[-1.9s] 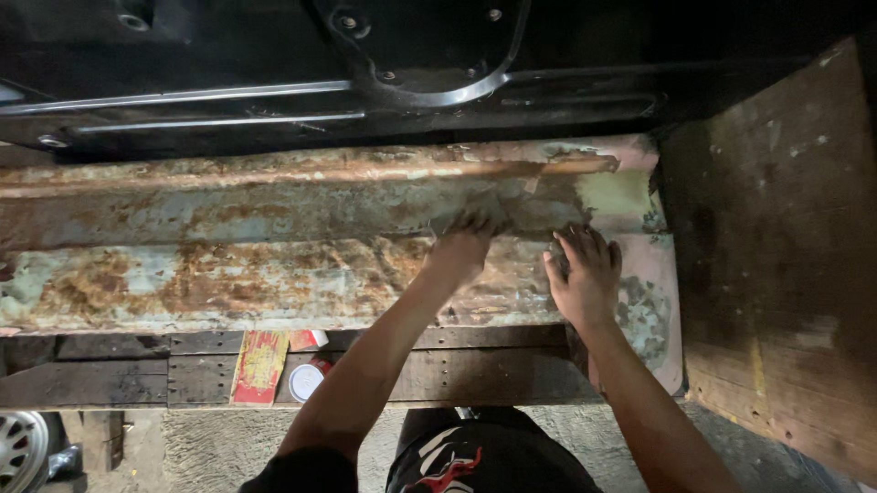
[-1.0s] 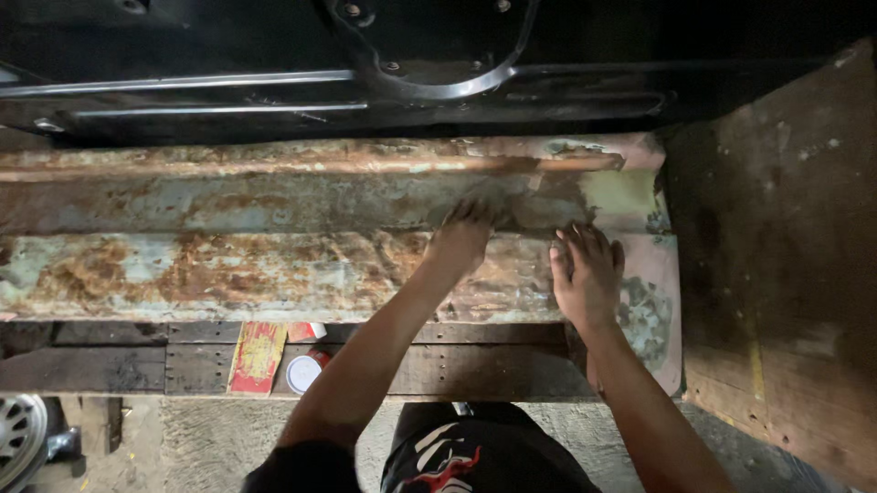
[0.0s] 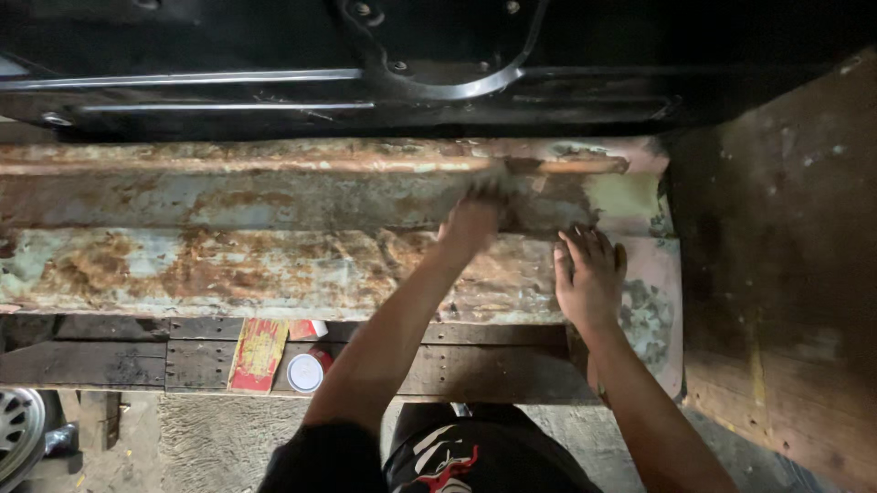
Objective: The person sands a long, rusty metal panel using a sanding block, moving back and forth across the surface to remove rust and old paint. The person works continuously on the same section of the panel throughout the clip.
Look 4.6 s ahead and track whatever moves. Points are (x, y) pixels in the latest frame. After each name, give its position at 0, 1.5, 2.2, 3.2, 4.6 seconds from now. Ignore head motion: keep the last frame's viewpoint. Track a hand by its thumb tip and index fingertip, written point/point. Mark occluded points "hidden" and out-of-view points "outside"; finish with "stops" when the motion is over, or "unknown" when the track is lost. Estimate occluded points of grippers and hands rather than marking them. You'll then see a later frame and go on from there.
green sandpaper sheet: (489, 189) (520, 188) (529, 192) (541, 190) (488, 210)
left hand: (491, 218)/(495, 200) (527, 215)/(537, 196) (522, 218)/(533, 200) (535, 222)/(552, 199) (473, 244)/(490, 231)
right hand: (557, 255)/(563, 235) (591, 268)/(596, 241) (592, 271)/(596, 244) (588, 246)/(602, 214) (593, 233)/(603, 210)

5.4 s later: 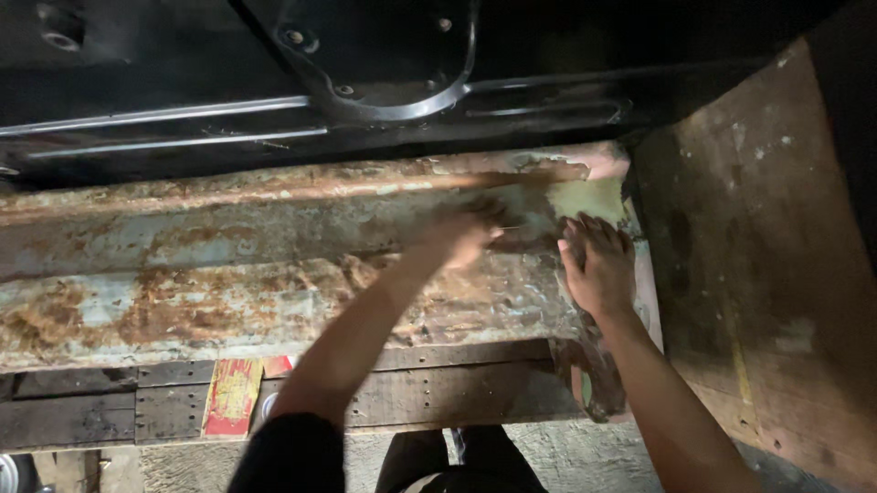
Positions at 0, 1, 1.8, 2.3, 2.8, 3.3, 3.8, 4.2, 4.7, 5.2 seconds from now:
green sandpaper sheet: (491, 212) (483, 219) (512, 207) (523, 199) (519, 208) (500, 204) (420, 221) (413, 219) stops
left hand: (480, 239)/(500, 223) (472, 244)/(469, 244) (500, 235)/(510, 220) (509, 232)/(526, 213) (497, 251)/(509, 242) (479, 244)/(500, 221) (429, 251)/(433, 218) (426, 242)/(424, 215) stops
right hand: (562, 243)/(570, 219) (567, 242)/(570, 219) (569, 245)/(572, 223) (569, 246)/(573, 224) (568, 243)/(572, 222) (567, 244)/(571, 222) (494, 236)/(505, 204) (510, 211)/(539, 178) (496, 229)/(511, 191) (481, 236)/(493, 196)

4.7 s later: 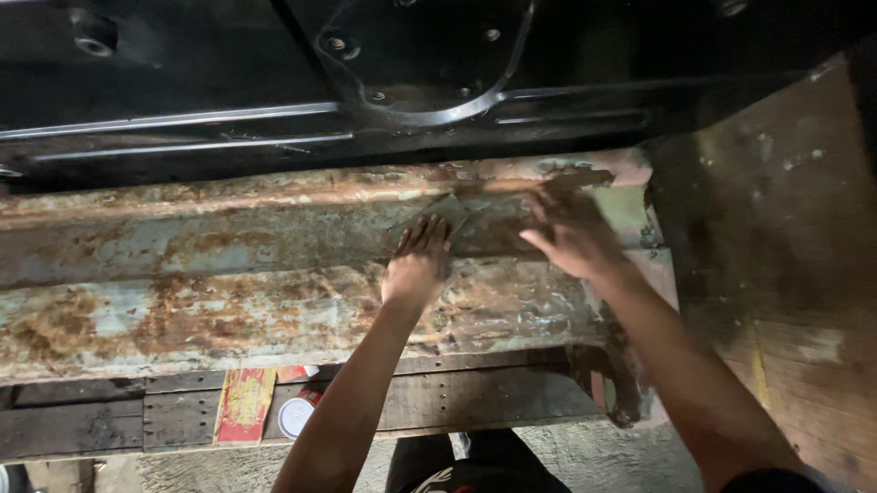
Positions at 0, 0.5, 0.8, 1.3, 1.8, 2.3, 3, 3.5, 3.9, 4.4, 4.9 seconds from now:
green sandpaper sheet: (432, 223) (431, 225) (433, 224) (436, 226) (432, 226) (486, 203) (496, 193) (498, 239) (517, 276) (534, 274) (541, 266)
left hand: (446, 245)/(440, 218) (446, 247)/(440, 218) (447, 248)/(440, 220) (449, 250)/(443, 219) (448, 248)/(444, 220) (495, 239)/(489, 224) (501, 223)/(514, 190) (506, 289)/(515, 248) (504, 299)/(527, 277) (538, 312)/(549, 278) (546, 299)/(556, 270)
right hand: (521, 232)/(533, 192) (504, 239)/(514, 197) (520, 241)/(548, 200) (511, 252)/(536, 211) (495, 245)/(517, 206) (599, 257)/(622, 227) (605, 256)/(615, 228) (612, 255)/(615, 228) (590, 348)/(605, 300) (572, 349)/(588, 314) (574, 363)/(597, 316)

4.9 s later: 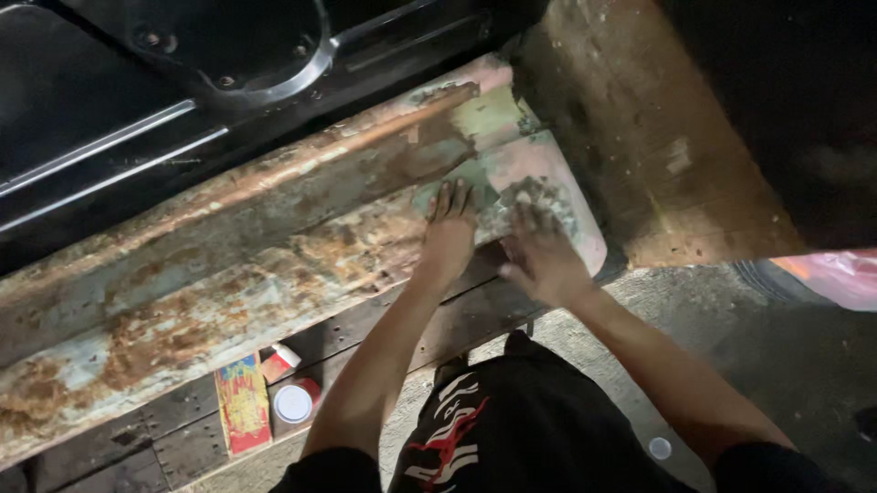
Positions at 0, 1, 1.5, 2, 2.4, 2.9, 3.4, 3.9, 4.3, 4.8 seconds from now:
green sandpaper sheet: (455, 192) (468, 217) (461, 213) (448, 205) (465, 216) (494, 219) (502, 203) (516, 207) (541, 207) (541, 204)
left hand: (470, 221)/(470, 190) (477, 240)/(489, 208) (472, 247)/(478, 209) (456, 239)/(463, 206) (473, 249)/(481, 213) (504, 251)/(515, 219) (509, 236)/(517, 226) (488, 237)/(489, 204) (438, 219)/(421, 186) (436, 222)/(424, 190)
right hand: (503, 268)/(513, 218) (521, 261)/(536, 198) (526, 249)/(539, 192) (526, 245)/(543, 191) (528, 255)/(533, 201) (552, 240)/(561, 196) (547, 245)/(554, 194) (542, 235)/(535, 212) (535, 227)/(534, 194) (538, 227)/(534, 194)

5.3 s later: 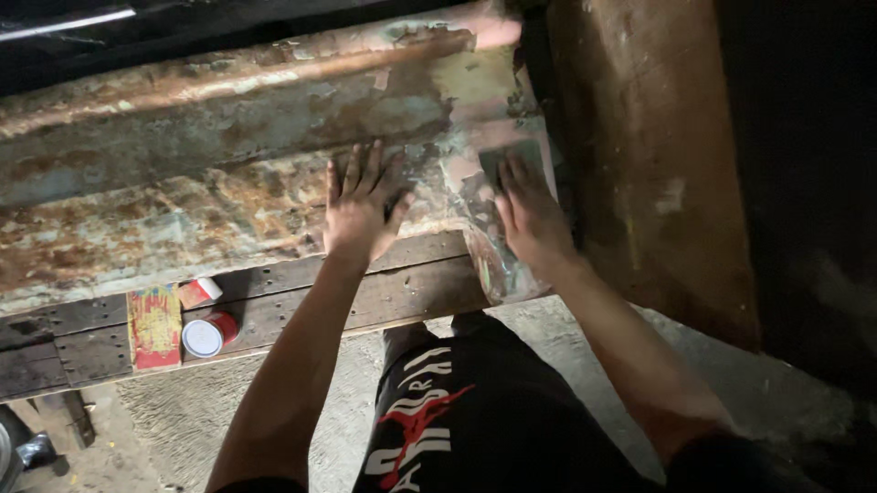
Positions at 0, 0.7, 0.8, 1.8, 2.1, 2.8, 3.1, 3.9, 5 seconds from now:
green sandpaper sheet: (513, 167) (521, 215) (515, 198) (519, 165) (515, 200) (510, 164) (515, 175) (509, 207) (521, 200)
right hand: (500, 201)/(506, 168) (503, 233)/(515, 200) (504, 222)/(515, 191) (503, 192)/(507, 167) (505, 235)/(507, 200) (500, 193)/(507, 163) (511, 204)/(516, 174) (502, 237)/(509, 205) (510, 231)/(515, 196)

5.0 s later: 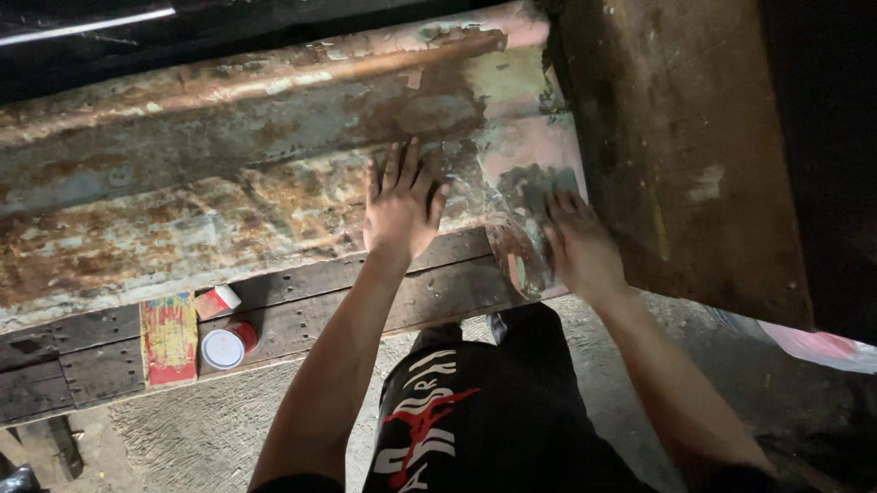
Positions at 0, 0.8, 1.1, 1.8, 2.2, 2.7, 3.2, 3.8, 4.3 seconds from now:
green sandpaper sheet: (554, 196) (546, 189) (542, 167) (545, 186) (543, 159) (554, 146) (552, 140) (547, 178) (554, 141)
right hand: (543, 226)/(547, 192) (544, 222)/(547, 191) (536, 201)/(542, 169) (539, 222)/(549, 188) (536, 188)/(545, 173) (533, 169)/(538, 184) (525, 159)/(528, 171) (525, 203)/(530, 205) (533, 163)/(536, 161)

